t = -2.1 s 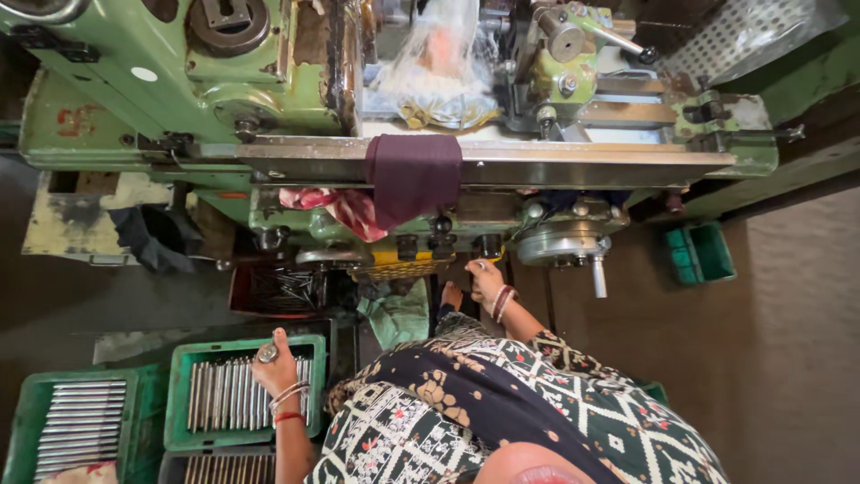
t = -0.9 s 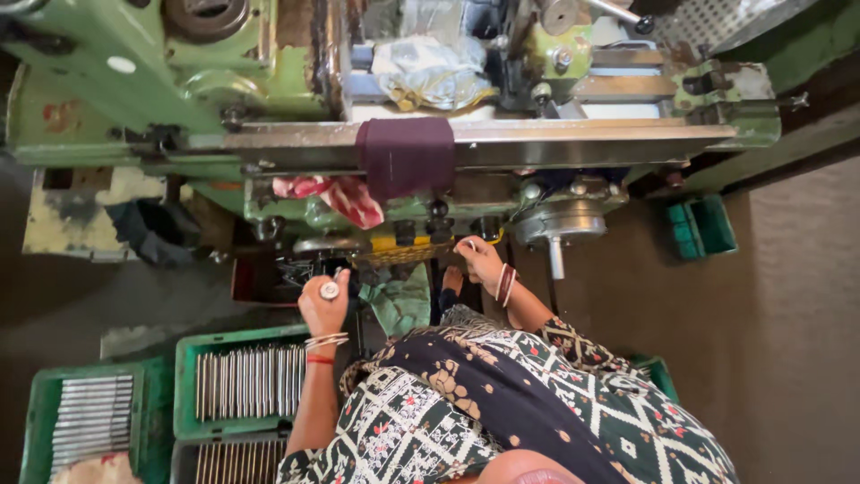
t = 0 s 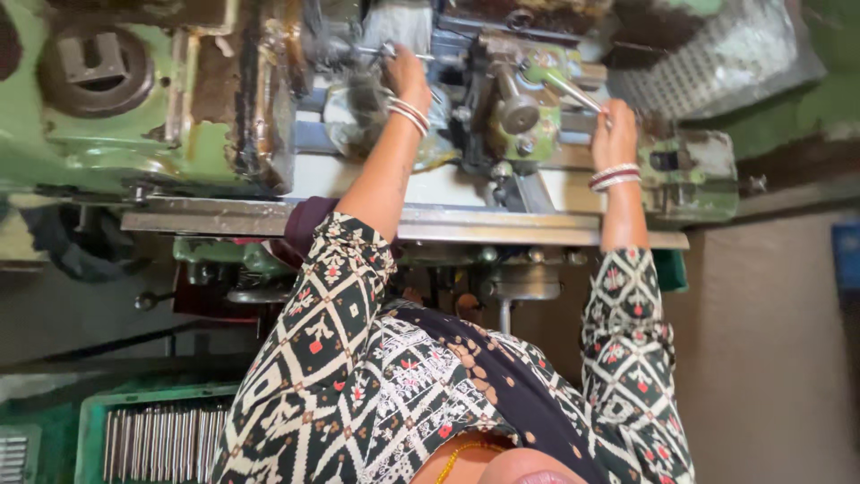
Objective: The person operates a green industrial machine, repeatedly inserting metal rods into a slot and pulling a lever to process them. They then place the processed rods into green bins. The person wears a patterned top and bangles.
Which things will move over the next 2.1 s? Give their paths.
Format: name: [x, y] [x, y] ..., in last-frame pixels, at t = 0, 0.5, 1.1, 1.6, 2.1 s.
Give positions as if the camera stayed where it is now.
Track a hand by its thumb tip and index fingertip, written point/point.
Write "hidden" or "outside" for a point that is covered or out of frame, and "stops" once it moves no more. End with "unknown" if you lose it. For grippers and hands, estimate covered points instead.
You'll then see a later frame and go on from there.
steel lever with black knob: [571, 90] [574, 107] [577, 108] [571, 105] [571, 95]
steel rod: [334, 181] [392, 59] [407, 70] [423, 81] [409, 95]
small steel clamping collar: [388, 50] [390, 57] [387, 57] [384, 57] [367, 65]
left hand: [391, 13]/[392, 30] [391, 25]/[394, 43] [387, 34]/[394, 41] [385, 23]/[396, 42] [360, 28]/[376, 36]
right hand: [602, 98]/[604, 95] [608, 116]/[605, 113] [612, 116]/[607, 113] [602, 112]/[599, 117] [609, 105]/[609, 112]

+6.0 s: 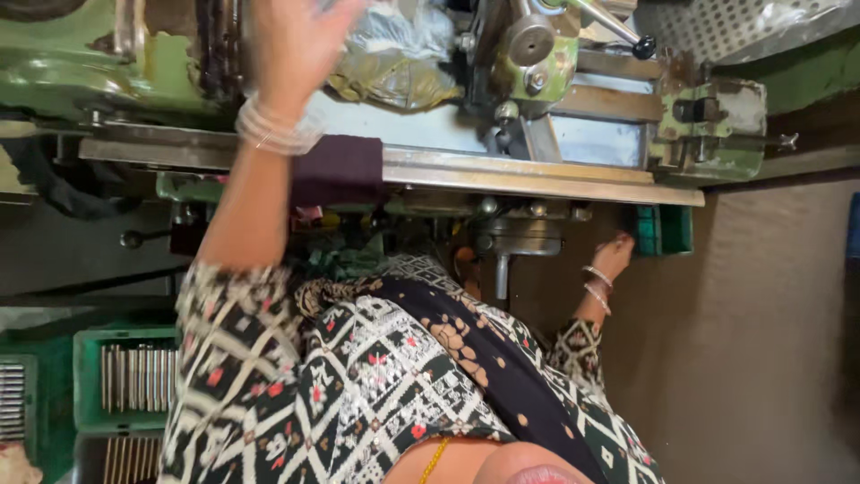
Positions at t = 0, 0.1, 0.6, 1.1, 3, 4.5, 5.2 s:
steel rod: hidden [197, 40] [218, 267] [203, 331] hidden hidden hidden
steel rod: hidden hidden hidden hidden hidden [187, 346] [125, 384]
small steel clamping collar: hidden [170, 41] [268, 253] [254, 309] [280, 242] [267, 348] [125, 383]
small metal key: hidden hidden [287, 242] [263, 309] [290, 252] hidden [432, 302]
left hand: [303, 28]/[289, 1] [188, 71]/[160, 50] [265, 261]/[242, 253] [256, 308]/[231, 296] [188, 364]/[178, 359] [266, 343]/[248, 352] [133, 352]/[136, 374]
right hand: [600, 226]/[614, 224] [553, 237]/[567, 233] [294, 238]/[290, 246] [255, 297]/[260, 306] [282, 245]/[280, 251] [271, 317]/[290, 343] [428, 281]/[433, 291]

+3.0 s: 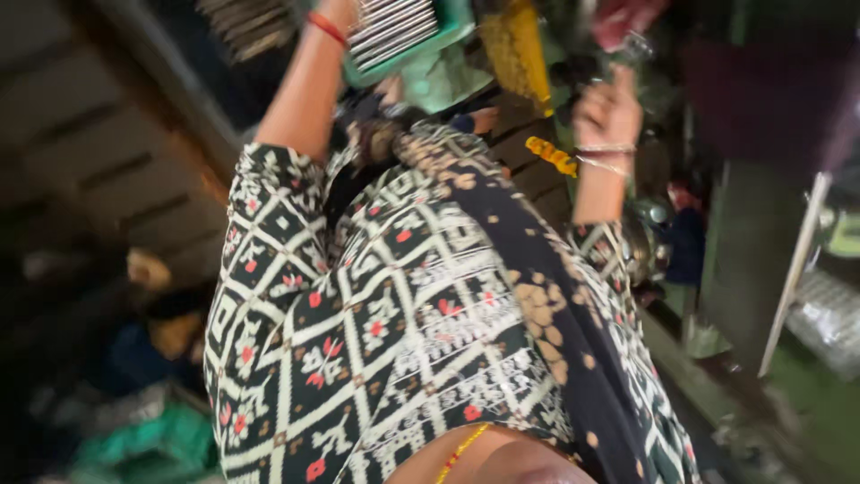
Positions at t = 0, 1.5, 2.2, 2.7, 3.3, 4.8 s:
steel rod: hidden [565, 35] outside outside outside outside
small steel clamping collar: [634, 48] [546, 121] outside outside outside outside
small metal key: [622, 66] hidden [588, 233] [594, 208] [590, 183] hidden
left hand: outside [578, 130]/[570, 118] outside outside outside outside
right hand: [630, 52]/[618, 51] [563, 97]/[531, 132] [609, 221]/[599, 229] [605, 196]/[597, 196] [593, 169]/[586, 169] outside

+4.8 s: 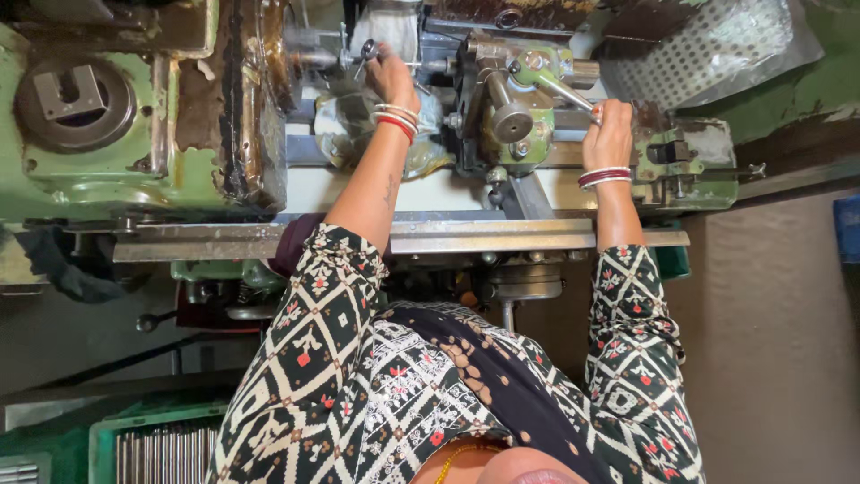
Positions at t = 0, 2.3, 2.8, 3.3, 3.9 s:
steel lever with black knob: [564, 91] [566, 103] [584, 100] [584, 100] hidden
steel rod: [425, 65] hidden hidden hidden [250, 336]
small steel clamping collar: [344, 58] hidden hidden hidden [304, 321]
right hand: [599, 107]/[599, 103] [591, 128]/[599, 126] [771, 215]/[776, 209] [640, 266]/[646, 253] [292, 315]/[301, 329]

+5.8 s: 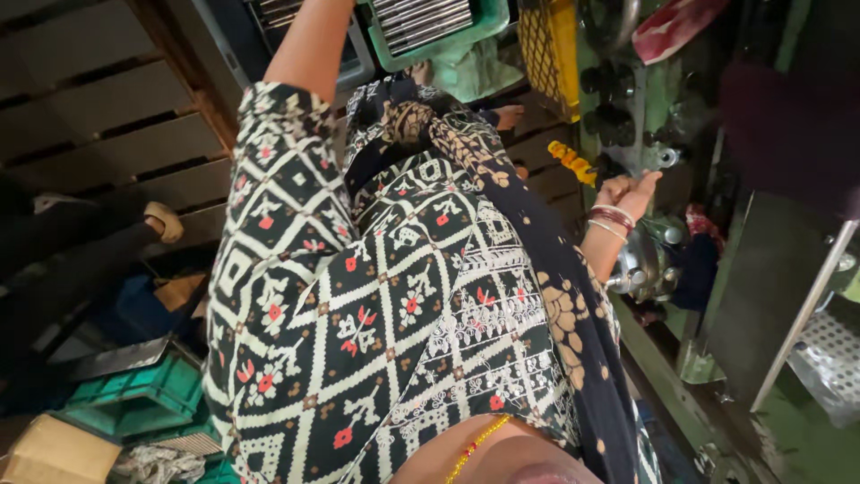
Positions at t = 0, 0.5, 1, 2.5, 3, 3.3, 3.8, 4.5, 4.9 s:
steel rod: hidden hidden hidden [654, 50] [618, 57] [620, 49] [682, 75] outside outside
small steel clamping collar: [666, 157] [669, 177] [689, 144] [656, 61] [613, 101] [620, 49] [682, 75] outside outside
small metal key: [653, 171] [657, 188] [675, 158] [656, 71] [636, 129] [628, 155] [767, 285] hidden hidden
right hand: [679, 160]/[658, 155] [678, 182]/[657, 175] [695, 157]/[674, 152] [674, 67]/[657, 65] [633, 96]/[597, 127] [635, 144]/[623, 148] [760, 283]/[753, 279] outside outside

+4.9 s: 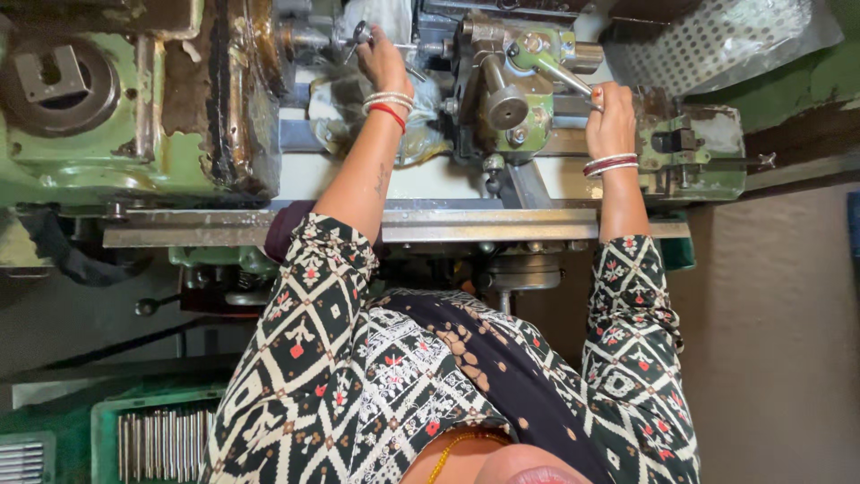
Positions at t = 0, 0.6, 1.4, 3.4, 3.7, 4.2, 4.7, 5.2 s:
steel rod: [407, 46] [400, 47] [397, 46] hidden hidden hidden [94, 278] [236, 364]
steel rod: [364, 35] [357, 36] [400, 67] hidden hidden [377, 43] [377, 43] hidden
small steel clamping collar: hidden hidden hidden hidden hidden hidden [93, 277] [264, 317]
right hand: [600, 94]/[597, 87] [598, 97]/[593, 87] [601, 101]/[594, 88] [592, 113]/[592, 104] [631, 105]/[626, 86] [591, 214]/[590, 207] [438, 223]/[437, 233] [272, 280]/[283, 291]

